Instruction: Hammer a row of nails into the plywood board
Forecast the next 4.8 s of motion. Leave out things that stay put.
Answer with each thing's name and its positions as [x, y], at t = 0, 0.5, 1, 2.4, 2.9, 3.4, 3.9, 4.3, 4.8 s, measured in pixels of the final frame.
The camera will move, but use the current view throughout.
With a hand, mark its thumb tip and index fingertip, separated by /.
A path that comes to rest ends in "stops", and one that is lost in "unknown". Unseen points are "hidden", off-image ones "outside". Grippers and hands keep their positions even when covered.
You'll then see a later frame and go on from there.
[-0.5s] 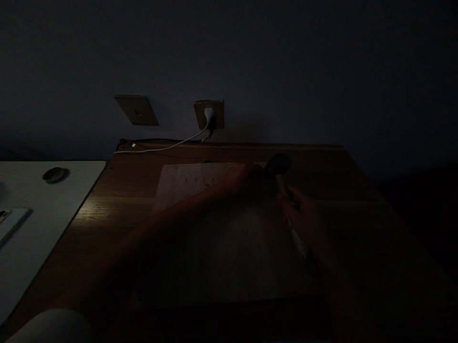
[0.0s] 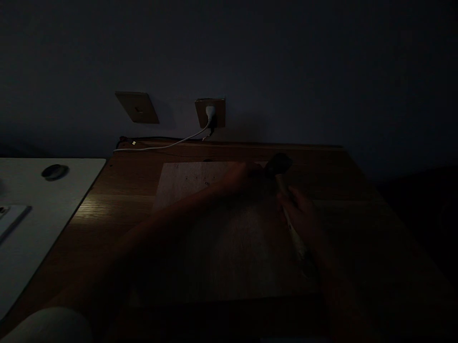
hammer with pale handle: [289, 208] [294, 209] [290, 208] [285, 211] [290, 208] [286, 210] [286, 210] [279, 211] [273, 212]
small metal nail: hidden hidden hidden hidden [247, 181] [250, 172] stops
left hand: [254, 178]/[263, 177] [257, 179]/[264, 169] [256, 179]/[264, 168] [260, 179]/[265, 165] [249, 190]/[254, 182] [243, 181]/[247, 184] [243, 176]/[248, 177] [242, 177]/[247, 179] [241, 177]/[252, 169]
right hand: [274, 191]/[277, 192] [280, 194]/[282, 201] [275, 196]/[275, 188] [271, 198]/[271, 192] [277, 194]/[281, 198] [273, 194]/[274, 194] [273, 195]/[275, 195] [266, 198]/[267, 192] [259, 199]/[261, 189]

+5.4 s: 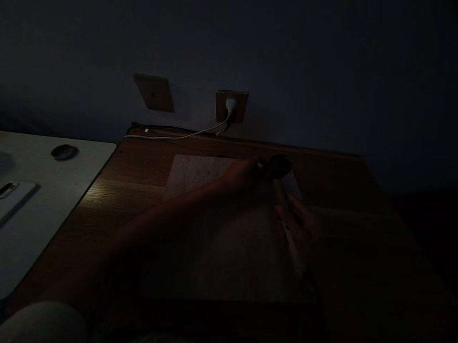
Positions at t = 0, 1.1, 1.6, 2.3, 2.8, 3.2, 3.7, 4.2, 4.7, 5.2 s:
hammer with pale handle: [287, 215] [294, 216] [293, 216] [277, 207] [273, 212] [293, 208] [290, 212] [283, 210] [265, 206] [262, 210]
small metal nail: hidden [260, 176] [251, 168] [249, 165] [248, 164] hidden hidden hidden hidden hidden
small metal nail: hidden hidden [258, 216] [258, 216] [258, 216] [259, 201] [261, 182] [239, 170] [241, 168] [239, 166]
left hand: [254, 177]/[266, 166] [246, 186]/[249, 189] [245, 174]/[249, 173] [244, 178]/[255, 165] [246, 179]/[254, 165] [256, 213]/[269, 208] [250, 192]/[256, 196] [231, 176]/[236, 180] [236, 176]/[242, 174] [235, 177]/[245, 165]
right hand: [274, 203]/[272, 192] [283, 201]/[279, 192] [282, 201]/[280, 192] [264, 195]/[264, 185] [261, 198]/[264, 189] [284, 192]/[286, 187] [282, 193]/[278, 193] [273, 194]/[273, 198] [254, 191]/[255, 188] [250, 197]/[251, 189]

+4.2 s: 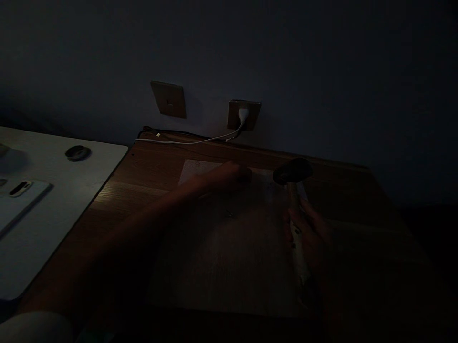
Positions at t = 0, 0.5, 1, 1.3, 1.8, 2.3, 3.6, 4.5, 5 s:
hammer with pale handle: [296, 221] [277, 216] [274, 220] [271, 220] [269, 222] [270, 222] [270, 224] [269, 224] [266, 214]
left hand: [240, 183]/[245, 186] [245, 183]/[251, 181] [244, 183]/[254, 173] [243, 183]/[255, 169] [244, 182]/[252, 169] [233, 181]/[243, 176] [231, 179]/[238, 177] [230, 181]/[237, 180] [231, 183]/[241, 175]
right hand: [286, 204]/[284, 208] [267, 201]/[266, 196] [263, 207]/[261, 197] [261, 208]/[260, 197] [259, 210]/[258, 199] [259, 210]/[259, 198] [260, 209]/[257, 203] [258, 209]/[258, 201] [253, 201]/[253, 199]

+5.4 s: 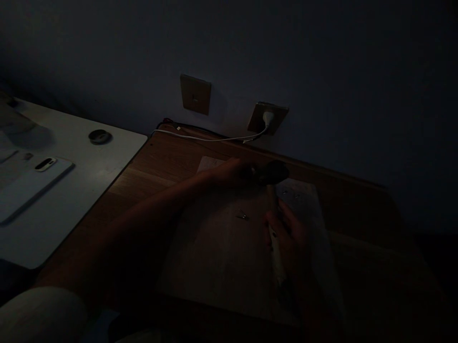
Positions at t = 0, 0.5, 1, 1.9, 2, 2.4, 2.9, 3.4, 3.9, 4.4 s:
small metal nail: hidden hidden hidden [243, 171] [243, 170] [244, 171] [247, 171] [253, 174] [251, 174] [244, 172]
left hand: [247, 183]/[256, 175] [246, 182]/[259, 170] [248, 183]/[261, 172] [232, 182]/[233, 183] [231, 180]/[235, 180] [228, 183]/[233, 183] [234, 176]/[237, 182] [238, 176]/[246, 183] [239, 182]/[249, 182] [240, 182]/[252, 171]
right hand: [265, 209]/[265, 201] [261, 213]/[261, 200] [263, 211]/[264, 199] [266, 211]/[270, 199] [266, 211]/[270, 199] [266, 211]/[269, 199] [265, 211]/[268, 200] [266, 211]/[270, 199] [265, 212]/[268, 198] [256, 207]/[257, 196]

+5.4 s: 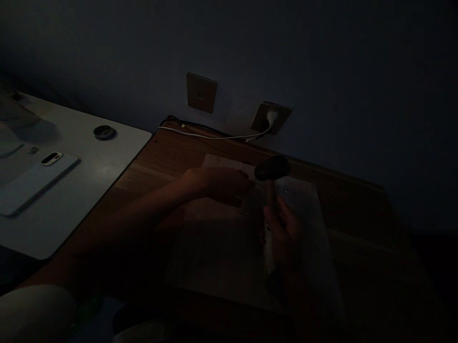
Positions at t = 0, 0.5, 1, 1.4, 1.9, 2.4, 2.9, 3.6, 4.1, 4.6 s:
hammer with pale handle: [270, 217] [273, 217] [271, 218] [270, 217] [264, 218] [257, 217] [253, 215] [252, 215] [264, 208] [251, 215]
small metal nail: hidden [254, 202] [241, 168] [242, 168] [245, 167] [238, 167] [238, 166] [239, 167] [240, 167] hidden
left hand: [235, 201]/[241, 198] [246, 207]/[244, 209] [229, 171]/[232, 177] [230, 172]/[235, 177] [234, 177]/[240, 175] [234, 176]/[242, 171] stops
right hand: [262, 204]/[265, 192] [265, 203]/[263, 195] [262, 202]/[263, 207] [262, 203]/[261, 207] [255, 206]/[253, 199] [251, 206]/[256, 186] [246, 208]/[250, 187] [245, 208]/[248, 188] [256, 207]/[254, 190] [247, 207]/[248, 187]

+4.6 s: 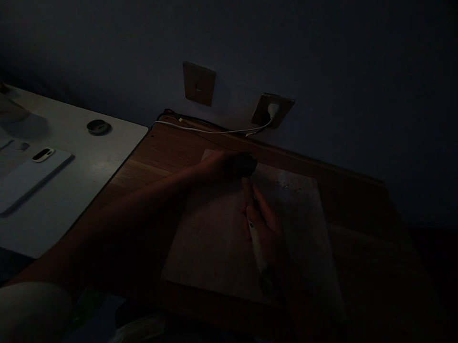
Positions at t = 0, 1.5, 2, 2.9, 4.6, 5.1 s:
hammer with pale handle: [252, 212] [273, 208] [272, 208] [236, 209] [395, 275] [395, 275]
plywood board: [253, 232] [253, 232] [253, 232] [253, 232] [268, 234] [366, 260]
small metal nail: hidden [234, 167] [228, 164] [224, 159] [240, 174] hidden
left hand: [234, 171]/[242, 167] [227, 173]/[233, 175] [224, 171]/[227, 170] [223, 171]/[231, 157] [195, 222]/[219, 179] [287, 249]/[305, 240]
right hand: [248, 203]/[249, 183] [268, 199]/[270, 179] [266, 201]/[271, 180] [234, 197]/[237, 181] [316, 275]/[316, 255] unknown

